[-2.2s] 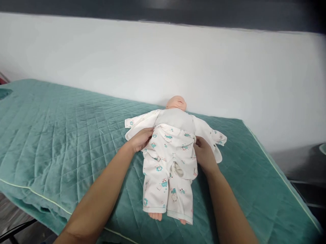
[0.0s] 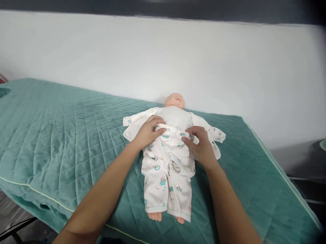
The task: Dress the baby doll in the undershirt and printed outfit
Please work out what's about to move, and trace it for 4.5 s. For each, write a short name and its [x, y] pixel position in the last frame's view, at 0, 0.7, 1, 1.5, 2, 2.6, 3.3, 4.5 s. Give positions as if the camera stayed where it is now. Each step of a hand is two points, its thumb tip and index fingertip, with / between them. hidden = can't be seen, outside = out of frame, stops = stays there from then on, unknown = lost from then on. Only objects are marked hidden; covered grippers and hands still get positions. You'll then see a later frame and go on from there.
printed baby pants: [169, 169] [169, 164] [170, 165] [168, 162] [169, 165] [168, 161] [168, 159] [173, 166]
left hand: [165, 129]/[166, 125] [166, 113]/[161, 116] [163, 114]/[160, 116] [155, 126]/[157, 124] [153, 131]/[156, 127] [159, 130]/[163, 128] unknown
right hand: [183, 138]/[186, 133] [182, 116]/[187, 120] [184, 117]/[187, 120] [189, 123]/[191, 125] [191, 123]/[194, 134] [189, 132]/[189, 133] [188, 134]/[190, 133] [186, 130]/[187, 128]

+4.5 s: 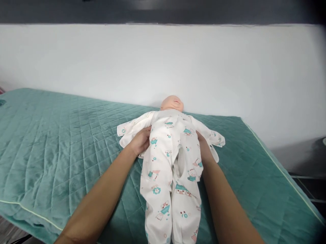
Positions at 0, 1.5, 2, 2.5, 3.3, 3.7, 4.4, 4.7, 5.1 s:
printed baby pants: [172, 175] [166, 176] [169, 175] [168, 175] [166, 176] [167, 176] [170, 170] [169, 167] [166, 165]
right hand: [183, 136]/[185, 133] [179, 136]/[178, 135] [181, 134]/[180, 132] [181, 136]/[182, 135] [189, 129]/[188, 129] [175, 122]/[177, 121] [175, 114]/[179, 121] [177, 116]/[176, 118] [188, 151]/[187, 140]

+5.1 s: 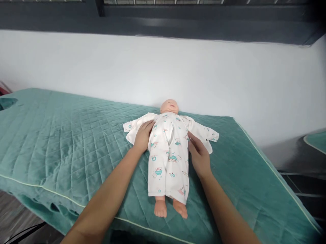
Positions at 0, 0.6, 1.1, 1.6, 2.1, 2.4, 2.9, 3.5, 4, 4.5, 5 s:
printed baby pants: [169, 157] [168, 153] [168, 158] [169, 156] [171, 160] [169, 158] [170, 159] [170, 159] [168, 157] [171, 151] [170, 152]
left hand: [154, 131]/[157, 122] [151, 135]/[154, 130] [148, 128]/[151, 124] [150, 132]/[153, 129] [147, 133]/[151, 133] [146, 134]/[151, 133] [145, 135]/[152, 132] [150, 133]/[153, 130] [152, 149]/[156, 146] [165, 156]/[167, 147] [162, 151]/[163, 143]
right hand: [188, 142]/[187, 133] [166, 194]/[164, 191] [163, 209]/[154, 204] [187, 209]/[188, 192] [193, 214]/[188, 209] [191, 220]/[180, 209] [184, 209]/[178, 207] [191, 141]/[187, 135] [185, 151]/[178, 150] [178, 151]/[174, 144] [176, 157]/[174, 149]

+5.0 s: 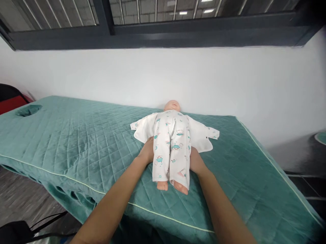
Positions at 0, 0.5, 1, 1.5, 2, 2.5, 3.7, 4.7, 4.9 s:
left hand: [164, 148]/[166, 141] [157, 150]/[159, 147] [152, 148]/[157, 147] [142, 144]/[147, 145] [142, 135]/[133, 132] [140, 135]/[139, 137] [172, 111]/[174, 112] stops
right hand: [178, 153]/[175, 146] [177, 152]/[174, 147] [182, 158]/[175, 157] [202, 148]/[202, 146] [202, 144]/[205, 148] [175, 145]/[177, 149] [179, 113]/[178, 116] [177, 112]/[175, 111] [176, 113]/[175, 113]

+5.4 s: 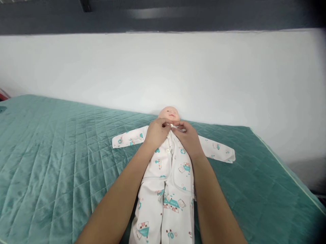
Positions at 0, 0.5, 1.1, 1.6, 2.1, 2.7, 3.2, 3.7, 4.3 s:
left hand: [169, 125]/[173, 123] [167, 129]/[171, 124] [167, 135]/[168, 136] [169, 136]/[169, 137] [170, 137]/[170, 140] [172, 140]/[171, 142] [167, 140]/[167, 139] [166, 158]/[165, 160] [170, 152]/[169, 153]
right hand: [173, 128]/[174, 126] [175, 135]/[170, 128] [179, 146]/[179, 141] [176, 138]/[177, 143] [172, 141]/[173, 139] [169, 145]/[172, 140] [167, 150]/[170, 139] [177, 159]/[185, 168] [171, 150]/[174, 161]

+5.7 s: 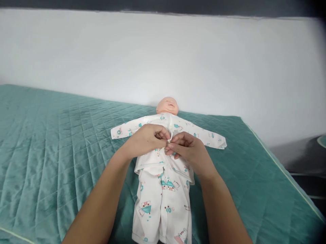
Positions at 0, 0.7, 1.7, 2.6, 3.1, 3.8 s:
left hand: [167, 145]/[170, 143] [166, 146]/[162, 150] [136, 169]/[136, 173] [114, 132]/[117, 122] [107, 126]/[107, 122] [108, 129]/[110, 125]
right hand: [168, 143]/[173, 142] [175, 138]/[176, 140] [158, 174]/[153, 173] [215, 147]/[215, 140] [224, 151]/[221, 143] [208, 182]/[208, 169]

